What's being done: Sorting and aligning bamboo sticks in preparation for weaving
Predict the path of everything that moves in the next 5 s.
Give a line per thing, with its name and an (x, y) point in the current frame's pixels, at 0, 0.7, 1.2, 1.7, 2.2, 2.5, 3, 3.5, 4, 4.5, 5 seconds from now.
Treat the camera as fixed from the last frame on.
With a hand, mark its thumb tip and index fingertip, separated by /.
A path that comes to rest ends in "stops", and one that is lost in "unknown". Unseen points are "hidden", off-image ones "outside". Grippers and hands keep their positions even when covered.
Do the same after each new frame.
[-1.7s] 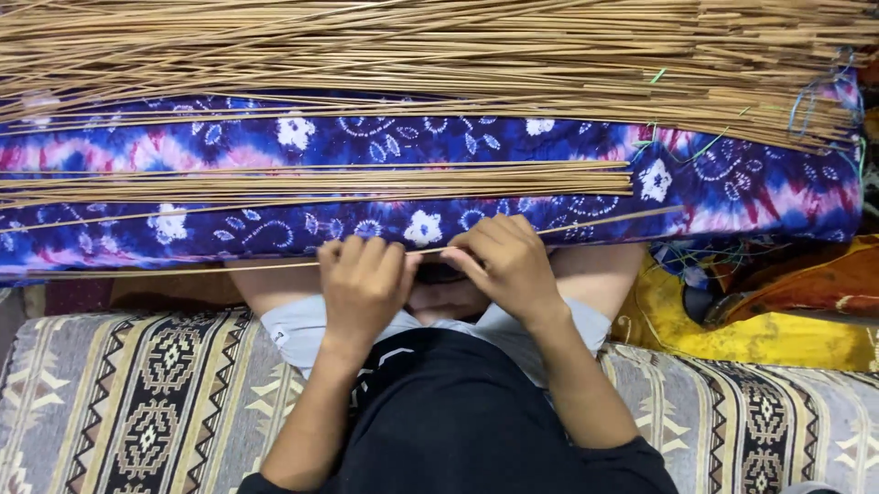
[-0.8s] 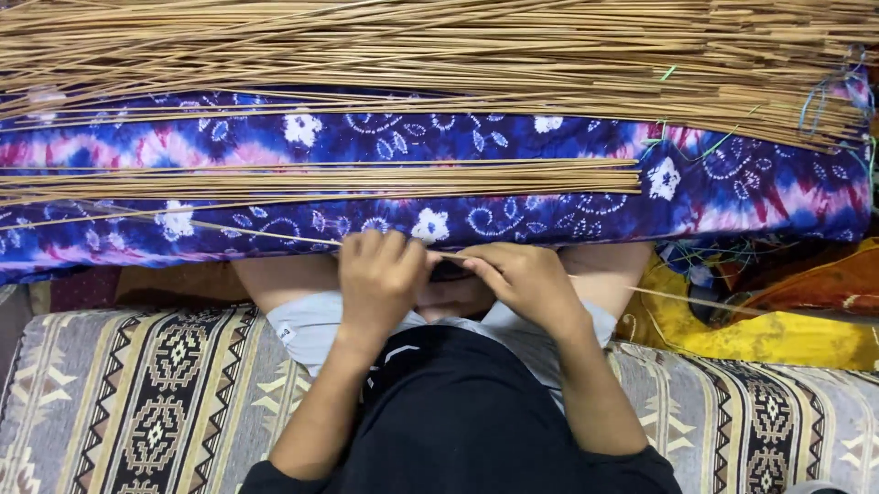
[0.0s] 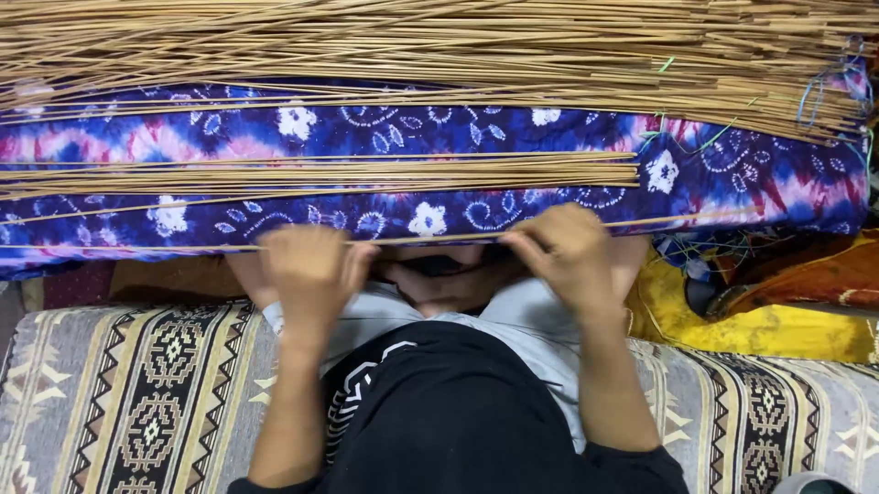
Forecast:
single thin bamboo stick: (378, 243) (367, 222) (449, 253) (392, 246) (373, 219) (327, 246) (482, 266) (439, 249) (418, 216) (335, 217) hidden
left hand: (373, 240)/(341, 251) (327, 228)/(299, 241) (393, 246)/(369, 242) (340, 236)/(324, 251) (323, 225)/(301, 232) (382, 235)/(368, 241) (432, 242)/(421, 245) (423, 241)/(414, 247) (297, 214)/(290, 220) (332, 215)/(318, 219) (372, 179)/(354, 154)
right hand: (504, 233)/(513, 235) (524, 228)/(528, 228) (478, 259)/(478, 257) (467, 260)/(454, 258) (514, 223)/(510, 221) (477, 237)/(476, 234) (463, 259)/(454, 257) (480, 257)/(469, 262) (547, 237)/(549, 237) (568, 196)/(573, 192) (576, 184)/(587, 149)

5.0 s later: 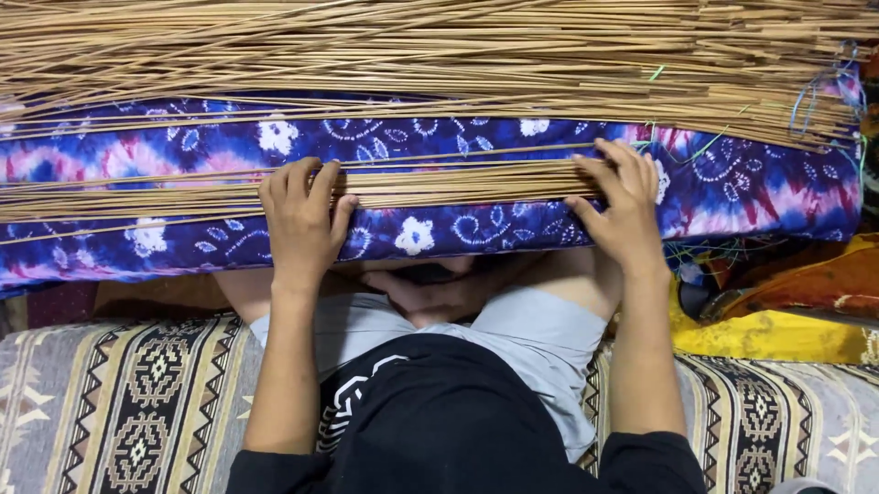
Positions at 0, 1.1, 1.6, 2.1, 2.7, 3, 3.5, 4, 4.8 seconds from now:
left hand: (354, 193)/(334, 168) (368, 204)/(338, 178) (372, 208)/(337, 181) (318, 167)/(304, 190) (334, 175)/(324, 197) (335, 176)/(325, 199) (346, 173)/(325, 193) (345, 182)/(330, 202) (333, 173)/(323, 194)
right hand: (563, 195)/(575, 160) (582, 213)/(598, 194) (590, 202)/(601, 191) (692, 168)/(665, 106) (691, 158)/(612, 117) (666, 161)/(596, 123) (630, 149)/(622, 127) (641, 149)/(630, 133) (610, 156)/(564, 151)

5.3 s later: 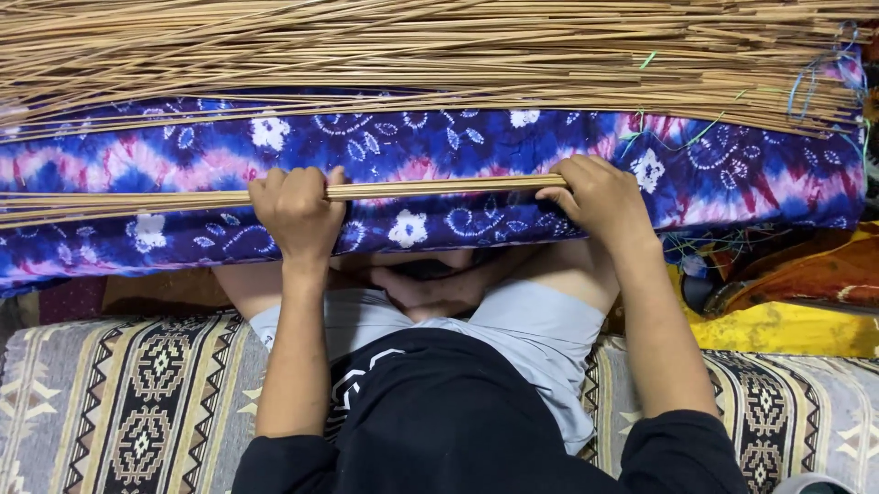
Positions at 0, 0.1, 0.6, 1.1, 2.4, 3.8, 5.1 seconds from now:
left hand: (334, 170)/(320, 194) (346, 178)/(325, 192) (355, 179)/(335, 186) (343, 173)/(327, 185) (372, 185)/(327, 184) stops
right hand: (537, 190)/(554, 177) (541, 184)/(564, 173) (656, 120)/(627, 96) (638, 136)/(596, 141) (601, 146)/(603, 128) (536, 168)/(536, 169) (560, 146)/(552, 165)

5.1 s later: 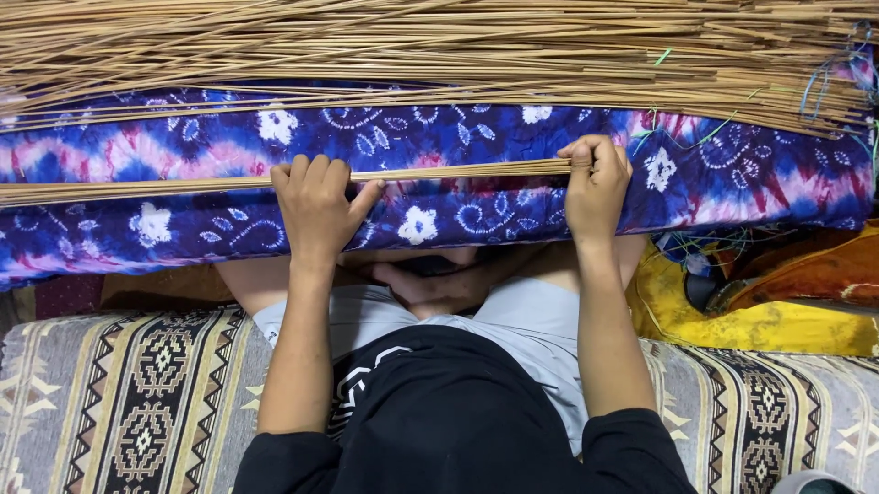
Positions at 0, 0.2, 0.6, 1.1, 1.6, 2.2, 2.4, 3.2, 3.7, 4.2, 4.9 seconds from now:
small bundle of bamboo sticks: (302, 180) (301, 179) (309, 178) (300, 182) (301, 177) (329, 196) (333, 203) (320, 209) (310, 182) (303, 189) (290, 190)
left hand: (387, 178)/(342, 186) (387, 179)/(342, 183) (377, 185)/(342, 167) (380, 186)/(345, 184) (385, 187)/(346, 176) (389, 205)/(339, 206) (373, 215)/(327, 210) (377, 216)/(335, 214) (377, 193)/(341, 180) (381, 194)/(347, 182) (374, 130)/(364, 109)
right hand: (578, 141)/(568, 160) (602, 138)/(588, 156) (630, 136)/(634, 120) (648, 142)/(648, 140) (649, 145)/(644, 147) (689, 141)/(627, 120) (709, 146)/(638, 114) (519, 220)/(537, 168) (501, 188)/(536, 166) (518, 178)/(517, 161) (529, 121)/(528, 107)

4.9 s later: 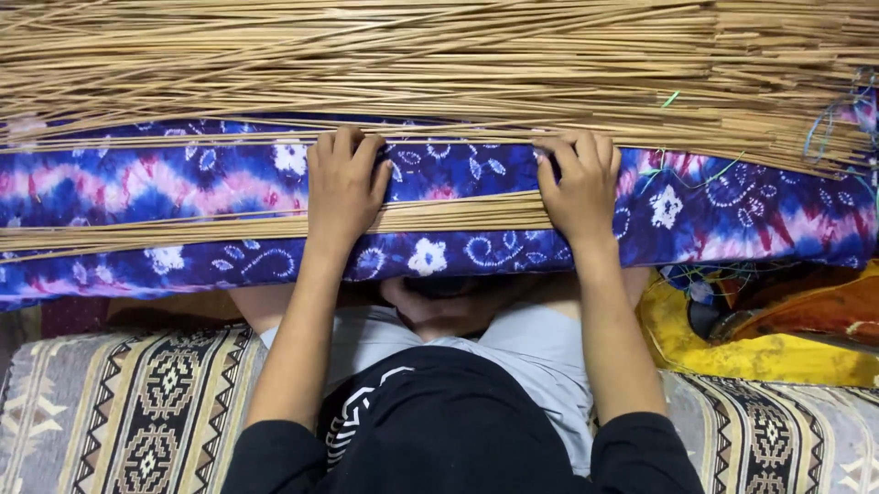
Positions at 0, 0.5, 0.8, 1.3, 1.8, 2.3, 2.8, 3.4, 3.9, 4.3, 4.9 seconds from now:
single thin bamboo stick: (336, 141) (336, 161) (334, 160) (349, 240) (412, 259) (467, 285) (426, 291) (375, 279) (436, 260) (381, 254) (359, 262)
left hand: (388, 165)/(379, 146) (374, 159)/(364, 160) (358, 161)/(353, 165) (390, 239)/(372, 254) (388, 255)/(360, 275) (406, 275)/(371, 290) (431, 291)/(399, 303) (405, 271)/(373, 288) (367, 253)/(339, 265) (356, 257)/(340, 270) (317, 270)/(288, 280)
right hand: (540, 159)/(540, 146) (540, 161)/(538, 157) (544, 154)/(545, 153) (484, 239)/(499, 242) (513, 269)/(526, 269) (499, 294)/(508, 293) (472, 295)/(484, 296) (470, 276)/(480, 273) (518, 268)/(524, 269) (535, 267)/(542, 264) (558, 263)/(559, 261)

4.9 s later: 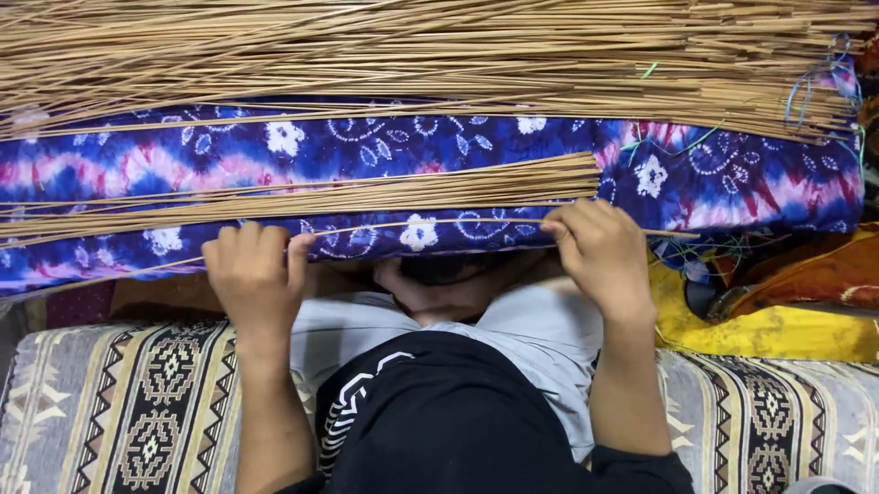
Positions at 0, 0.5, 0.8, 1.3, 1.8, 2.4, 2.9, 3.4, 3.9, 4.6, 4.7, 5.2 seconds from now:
single thin bamboo stick: (350, 229) (460, 235) (465, 258) (456, 247) (309, 238) (343, 256) (439, 256) (388, 237) (311, 272) (328, 242) (319, 249) (304, 269)
left hand: (310, 237)/(283, 250) (343, 236)/(320, 245) (395, 250)/(363, 263) (308, 247)/(282, 245) (275, 243)/(253, 255) (421, 265)/(393, 269) (409, 252)/(387, 252) (261, 255)/(240, 277) (337, 267)/(321, 281) (297, 249)/(270, 269) (291, 252)/(265, 270) (406, 255)/(374, 275)
right hand: (544, 226)/(546, 225) (534, 247)/(536, 246) (495, 264)/(499, 263) (512, 258)/(516, 259) (526, 229)/(537, 230) (462, 277)/(478, 282) (488, 267)/(493, 270) (535, 237)/(540, 231) (463, 257)/(473, 255) (528, 253)/(535, 252) (533, 245)/(544, 246) (473, 249)/(481, 247)

